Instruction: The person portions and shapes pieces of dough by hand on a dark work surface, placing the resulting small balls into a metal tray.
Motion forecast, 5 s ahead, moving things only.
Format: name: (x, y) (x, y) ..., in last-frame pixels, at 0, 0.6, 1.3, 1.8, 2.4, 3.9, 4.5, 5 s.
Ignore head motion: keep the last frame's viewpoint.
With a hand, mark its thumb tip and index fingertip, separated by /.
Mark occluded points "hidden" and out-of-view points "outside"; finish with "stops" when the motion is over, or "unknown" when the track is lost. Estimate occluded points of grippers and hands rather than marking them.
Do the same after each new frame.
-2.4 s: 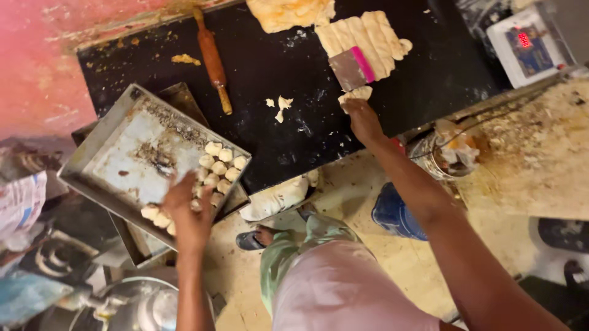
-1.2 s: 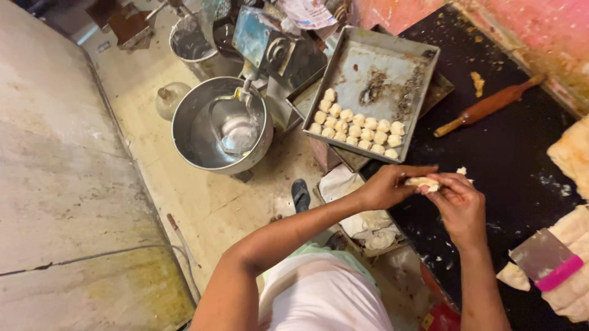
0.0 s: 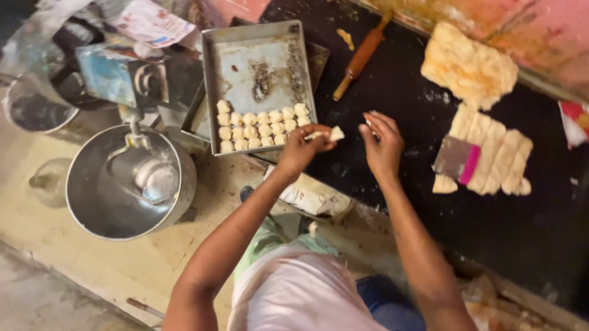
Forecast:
small dough piece: (331, 134) (327, 142) (252, 109) stops
small dough piece: (445, 185) (445, 185) (445, 185) (445, 185) (427, 162) (407, 118) (386, 121) (302, 113)
left hand: (328, 135)/(331, 135) (326, 139)/(335, 126) (225, 104)/(215, 84) (253, 113)/(257, 111) (414, 164)/(416, 147) (389, 124)/(393, 107) (380, 120)/(384, 107) (290, 118)/(297, 102)
right hand: (358, 132)/(361, 120) (337, 156)/(335, 138) (257, 121)/(254, 108) (340, 126)/(338, 120) (430, 169)/(436, 165) (403, 141)/(414, 127) (398, 142)/(407, 123) (303, 121)/(295, 101)

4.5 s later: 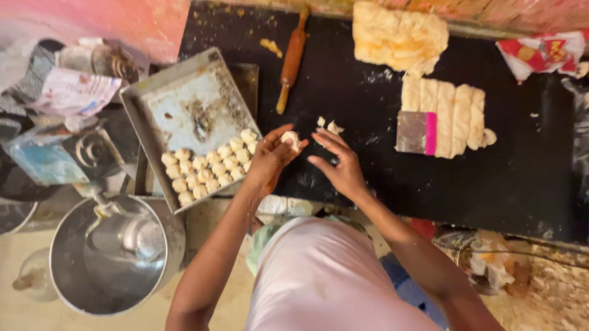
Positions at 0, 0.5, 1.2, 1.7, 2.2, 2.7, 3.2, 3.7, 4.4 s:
metal dough scraper with pink handle: (417, 132) (417, 132) (417, 132) (437, 128) (455, 134) (455, 134) (455, 134) (465, 140) (340, 167)
long dough strip: (410, 93) (410, 93) (410, 93) (410, 93) (394, 131) (360, 163) (360, 171) (354, 171) (368, 164)
small dough piece: (291, 141) (216, 160) (191, 163) (175, 164) stops
left hand: (289, 139)/(291, 125) (197, 167)/(203, 148) (183, 159)/(184, 154) (267, 157)/(255, 130) (353, 177)/(349, 152) (351, 174)/(353, 165) (327, 179)/(327, 164) (312, 180)/(311, 165) (313, 175)/(316, 167)
right hand: (311, 157)/(312, 136) (204, 170)/(192, 152) (277, 142)/(277, 131) (429, 142)/(426, 122) (393, 110)/(399, 112) (386, 162)/(379, 146) (349, 196)/(355, 170) (421, 142)/(446, 128) (341, 159)/(354, 145)

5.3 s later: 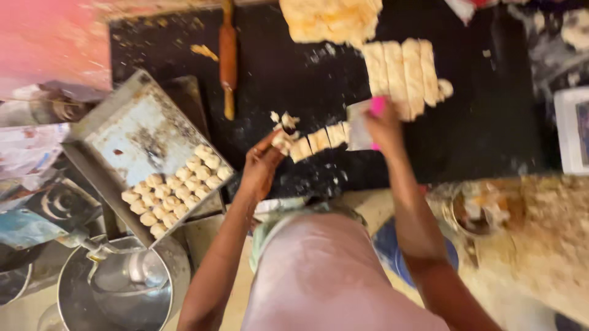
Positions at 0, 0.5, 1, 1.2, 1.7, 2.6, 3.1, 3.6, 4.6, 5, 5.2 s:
metal dough scraper with pink handle: (365, 124) (369, 104) stops
small dough piece: (283, 143) (270, 145) (281, 144) (283, 138) (284, 144) (198, 181) (186, 178) (175, 175) stops
small dough piece: (300, 150) (300, 150) (300, 150) (300, 150) (300, 150) (300, 150) (300, 150) (301, 143) (249, 141) (270, 154) (268, 149)
left hand: (282, 149)/(282, 132) (259, 157)/(261, 142) (270, 168)/(267, 156) (266, 155)/(261, 147) (273, 152)/(272, 142) (155, 215)/(155, 193) (141, 208)/(136, 197) (260, 174)/(258, 158) (250, 157)/(246, 143) (256, 158)/(257, 147) (254, 161)/(259, 143)
right hand: (370, 106)/(382, 94) (267, 172)/(260, 162) (272, 157)/(266, 147) (290, 162)/(295, 155) (284, 164)/(277, 155) (160, 220)/(146, 215) (152, 170)/(148, 166) (295, 152)/(288, 147) (284, 171)/(281, 160) (263, 162)/(256, 157) (262, 170)/(256, 162)

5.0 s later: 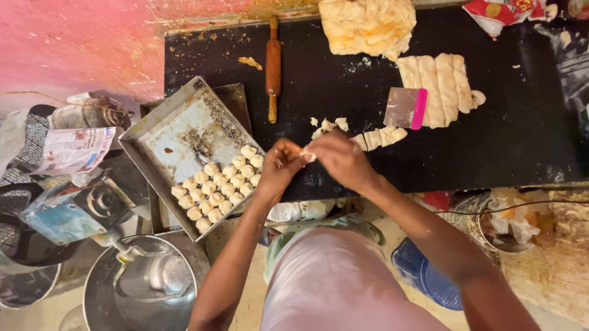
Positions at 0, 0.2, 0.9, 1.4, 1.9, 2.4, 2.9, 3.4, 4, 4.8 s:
small dough piece: (308, 155) (307, 151) (275, 176) (213, 172) (213, 172) (213, 172) (213, 172) (213, 172) hidden hidden
small dough piece: (359, 143) (359, 143) (359, 143) (359, 143) (354, 150) (319, 156) (290, 152) (255, 195) (239, 182) (218, 164)
small dough piece: (373, 140) (373, 140) (373, 140) (373, 140) (373, 140) (373, 140) (373, 140) (373, 140) (373, 140) (321, 159)
left hand: (305, 153)/(305, 143) (304, 155)/(308, 139) (264, 188)/(265, 165) (178, 179)/(170, 170) (255, 160)/(251, 148) (315, 154)/(323, 146) (286, 163)/(282, 145) (240, 202)/(241, 186) (224, 170)/(227, 160) (326, 157)/(332, 149)
right hand: (315, 155)/(309, 149) (315, 162)/(311, 153) (257, 180)/(244, 162) (207, 145)/(199, 139) (351, 155)/(347, 148) (329, 157)/(323, 146) (299, 173)/(292, 165) (239, 198)/(229, 182) (281, 155)/(274, 158) (334, 162)/(329, 149)

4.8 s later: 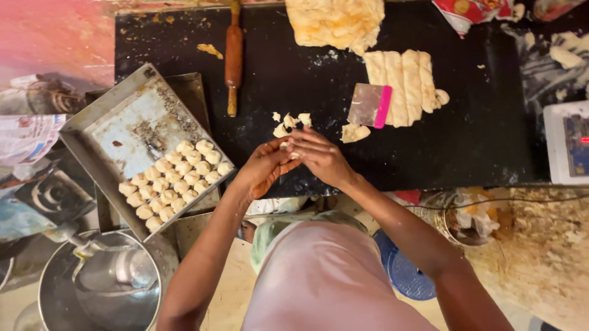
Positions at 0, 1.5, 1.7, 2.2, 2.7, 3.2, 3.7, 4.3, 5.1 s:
metal dough scraper with pink handle: (370, 106) (370, 106) (370, 106) (370, 106) (370, 106) (370, 106) (370, 105) (319, 145) (355, 109)
small dough piece: (289, 148) (277, 141) (261, 151) (198, 139) stops
small dough piece: (355, 133) (355, 133) (355, 133) (355, 133) (355, 133) (300, 155) (296, 155) (292, 158) (284, 138)
left hand: (288, 146)/(295, 138) (267, 147)/(273, 129) (241, 161)/(246, 144) (127, 155)/(97, 145) (192, 144)/(183, 133) (297, 162)/(298, 150) (283, 161)/(282, 151) (285, 159)/(283, 154) (279, 142)/(282, 129)
right hand: (296, 152)/(290, 138) (278, 155)/(270, 147) (245, 157)/(235, 135) (160, 143)/(149, 142) (332, 147)/(338, 143) (307, 162)/(302, 146) (369, 123)/(360, 105) (316, 132)/(327, 120) (286, 135)/(282, 122)

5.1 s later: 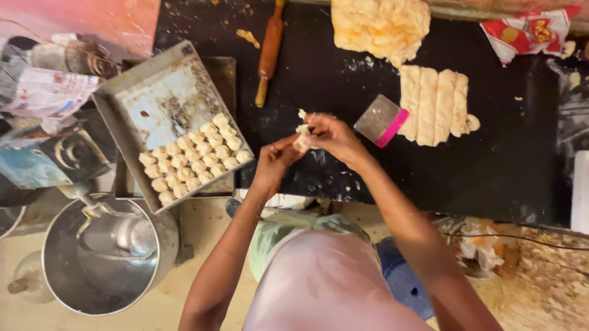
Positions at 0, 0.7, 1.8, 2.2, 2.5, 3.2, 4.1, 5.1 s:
small dough piece: (302, 139) (278, 137) (139, 159) stops
small dough piece: hidden hidden (219, 170) (269, 147) (273, 150) (259, 137) (272, 144) hidden
left hand: (298, 144)/(302, 131) (261, 149)/(255, 131) (50, 192)/(46, 177) (180, 158)/(169, 140) (278, 148)/(278, 139) (268, 140)/(275, 126) (273, 145)/(278, 138) (48, 212)/(26, 199)
right hand: (305, 139)/(304, 125) (272, 155)/(267, 147) (75, 165)/(64, 153) (283, 149)/(279, 141) (300, 133)/(297, 127) (280, 159)/(274, 144) (288, 150)/(286, 134) (91, 180)/(72, 174)

